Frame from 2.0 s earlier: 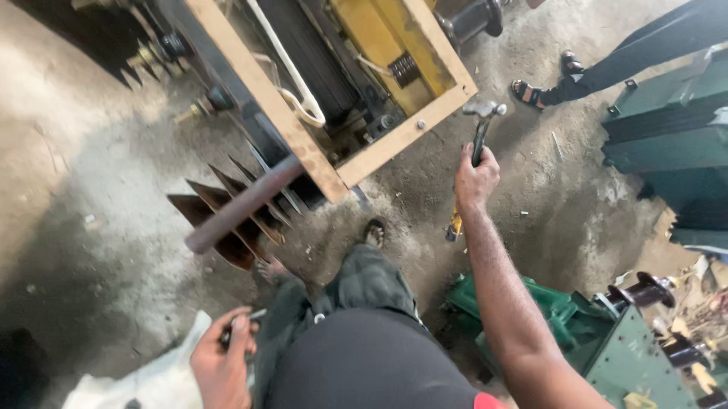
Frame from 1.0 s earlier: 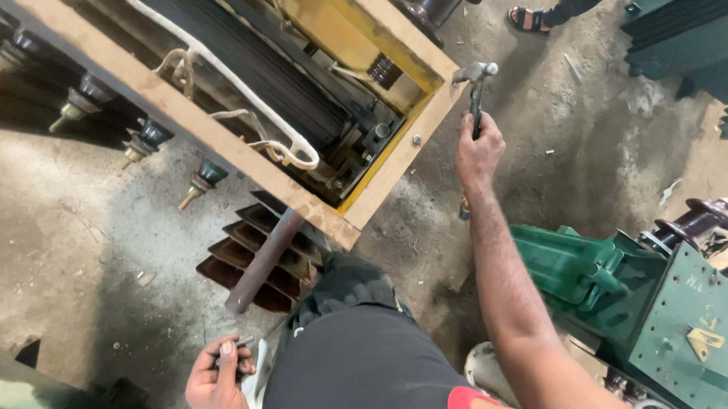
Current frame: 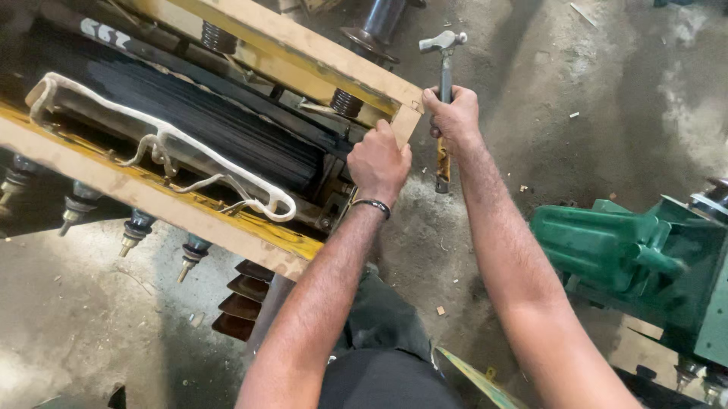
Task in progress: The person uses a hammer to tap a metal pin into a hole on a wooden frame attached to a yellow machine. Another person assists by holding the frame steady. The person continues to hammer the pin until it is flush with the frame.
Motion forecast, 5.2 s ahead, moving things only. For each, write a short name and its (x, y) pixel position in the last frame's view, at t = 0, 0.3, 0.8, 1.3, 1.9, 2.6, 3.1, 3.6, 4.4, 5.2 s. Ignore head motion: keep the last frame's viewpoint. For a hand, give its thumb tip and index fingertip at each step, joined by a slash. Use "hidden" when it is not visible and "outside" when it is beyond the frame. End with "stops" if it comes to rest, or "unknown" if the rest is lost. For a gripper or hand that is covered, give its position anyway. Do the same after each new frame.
ball-peen hammer: (445, 108) (441, 110) (436, 112) (428, 118) (432, 117) (496, 265) (472, 366) (399, 335) (232, 202) (199, 181)
left hand: (409, 146)/(383, 137) (407, 147)/(385, 140) (399, 145)/(399, 107) (410, 140)/(387, 137) (408, 142)/(384, 137) (151, 239)/(161, 249) (174, 172)/(157, 165) (176, 161)/(186, 137) (197, 166)/(188, 181) (175, 160)/(169, 175)
right hand: (419, 85)/(426, 93) (416, 87)/(423, 92) (407, 95)/(419, 86) (408, 102)/(418, 89) (412, 90)/(422, 81) (484, 245)/(488, 257) (466, 347)/(455, 349) (385, 312)/(390, 317) (206, 207)/(227, 182) (169, 185)/(191, 162)

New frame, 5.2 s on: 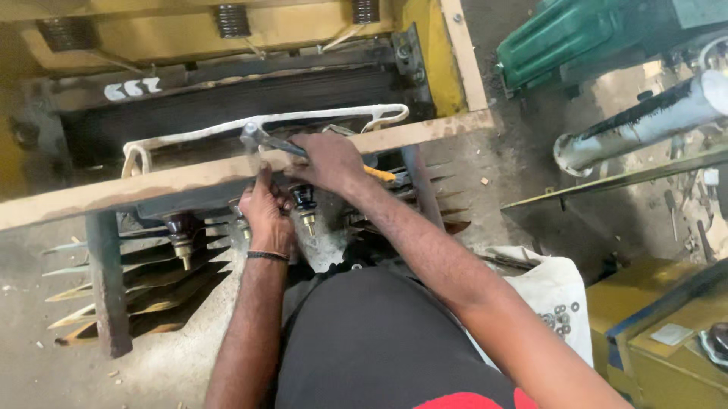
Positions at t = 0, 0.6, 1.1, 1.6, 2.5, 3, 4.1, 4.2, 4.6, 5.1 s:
ball-peen hammer: (307, 153) (314, 151) (317, 147) (303, 153) (298, 159) (292, 157) (298, 150) stops
metal pin (bolt): hidden hidden hidden hidden hidden (274, 229) (264, 247) (270, 259) (276, 236) (247, 156)
left hand: (265, 162)/(266, 180) (271, 159)/(272, 179) (271, 152)/(273, 167) (273, 158)/(273, 171) (258, 152)/(268, 166) (258, 210)/(268, 206) (275, 234)/(272, 239) (283, 249)/(276, 255) (278, 242)/(280, 229) (255, 156)/(249, 150)
right hand: (287, 173)/(289, 143) (292, 172)/(296, 143) (290, 173)/(292, 137) (285, 170)/(287, 146) (281, 169)/(282, 154) (269, 181)/(276, 152) (275, 177)/(283, 152) stops

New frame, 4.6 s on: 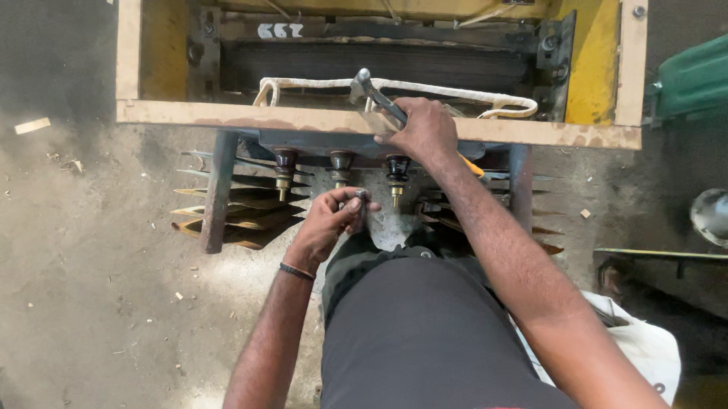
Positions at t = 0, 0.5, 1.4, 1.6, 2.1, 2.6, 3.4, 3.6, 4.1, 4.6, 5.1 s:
ball-peen hammer: (406, 120) (406, 121) (407, 124) (434, 117) (435, 152) (466, 114) (437, 129) (442, 117) (443, 128) (447, 125) (440, 106)
metal pin (bolt): (359, 198) (357, 115) (368, 116) (369, 118) (371, 119) (370, 120) (371, 120) (373, 121) (372, 118) stops
left hand: (360, 203)/(364, 192) (364, 117)/(360, 110) (369, 124)/(368, 110) (376, 125)/(372, 113) (384, 125)/(378, 112) (378, 125)/(376, 113) (384, 124)/(379, 112) (386, 125)/(381, 114) (388, 117)/(385, 107) stops
right hand: (376, 142)/(388, 115) (376, 141)/(390, 119) (382, 139)/(391, 113) (418, 116)/(419, 114) (423, 146)/(438, 145) (445, 114)/(454, 110) (422, 126)/(440, 122) (422, 120)/(440, 118) (427, 129)/(443, 125) (419, 122)/(438, 117) (414, 110)/(439, 108)

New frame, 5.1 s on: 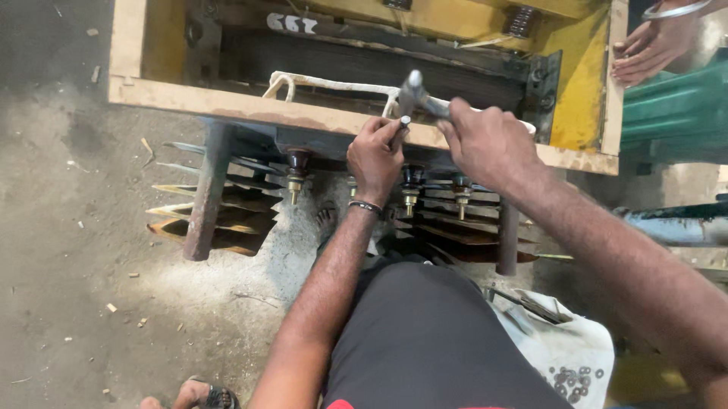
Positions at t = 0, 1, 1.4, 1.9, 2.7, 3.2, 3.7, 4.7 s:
ball-peen hammer: (466, 122) (459, 133) (469, 103) (467, 119) (445, 167) (366, 208) (264, 230) (170, 162)
metal pin (bolt): hidden hidden hidden hidden hidden (331, 230) (231, 235) (155, 157)
left hand: (405, 129)/(401, 120) (408, 129)/(404, 123) (408, 130)/(406, 121) (410, 133)/(408, 125) (332, 182)/(336, 175) (319, 215)/(321, 192) (223, 235)/(232, 224) (63, 58)/(72, 37)
right hand: (442, 123)/(462, 123) (442, 127)/(460, 126) (453, 112)/(470, 119) (449, 125)/(467, 129) (434, 165)/(445, 161) (342, 232)/(345, 210) (234, 235)/(239, 224) (143, 164)/(164, 149)

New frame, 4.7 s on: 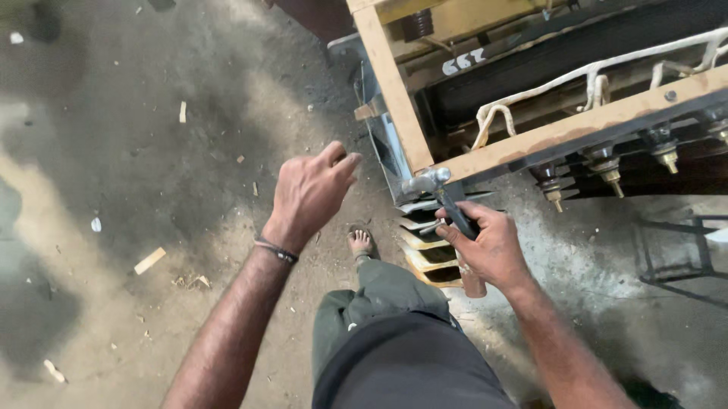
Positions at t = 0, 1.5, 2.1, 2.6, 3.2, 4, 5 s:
ball-peen hammer: (457, 220) (436, 163) (440, 153) (449, 166) (442, 141) (455, 158) (441, 176)
metal pin (bolt): (442, 222) (419, 144) (424, 137) (433, 149) (427, 123) (440, 142) (420, 162)
left hand: (354, 179)/(356, 161) (394, 126)/(388, 131) (393, 120)/(383, 131) (388, 106)/(380, 112) (384, 101)/(378, 104) (382, 98)/(377, 104) (400, 151)/(392, 161)
right hand: (439, 231)/(443, 213) (420, 148)/(442, 146) (424, 142)/(443, 139) (434, 155)/(454, 155) (427, 130)/(447, 126) (440, 148)/(462, 150) (424, 167)/(434, 167)

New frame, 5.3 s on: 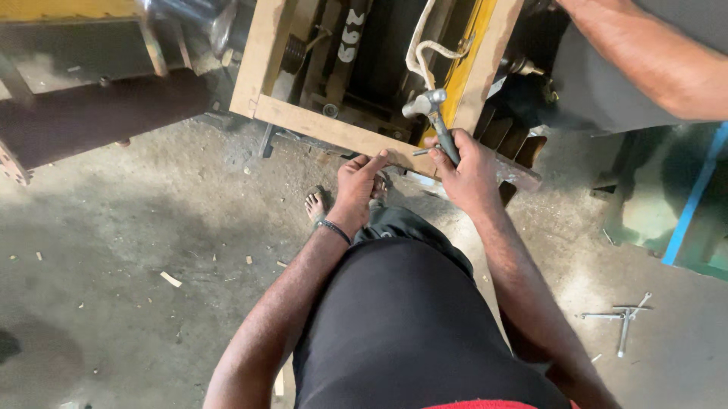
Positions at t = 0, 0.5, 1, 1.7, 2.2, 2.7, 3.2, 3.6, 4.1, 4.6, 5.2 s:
ball-peen hammer: (448, 145) (459, 151) (475, 147) (460, 153) (457, 150) (462, 151) (450, 144) (452, 141) (431, 128) (405, 117) (403, 113)
metal pin (bolt): (423, 151) (435, 154) (448, 149) (434, 156) (432, 154) (436, 154) (426, 149) (426, 146) (407, 134) (386, 126) (384, 124)
left hand: (384, 153)/(386, 165) (386, 152)/(383, 168) (382, 153)/(384, 167) (375, 153)/(375, 162) (379, 151)/(377, 159) (374, 148)/(368, 155) (373, 144)/(374, 148) (374, 142)/(376, 144) (371, 142)/(373, 144) (368, 144)/(369, 148) (366, 138)/(368, 146)
right hand: (430, 149)/(437, 140) (440, 153)/(447, 147) (454, 152)/(463, 144) (440, 160)/(452, 151) (437, 158)/(453, 147) (442, 157)/(452, 144) (430, 150)/(443, 136) (431, 151)/(442, 137) (410, 139)/(422, 125) (390, 128)/(399, 118) (388, 120)/(393, 109)

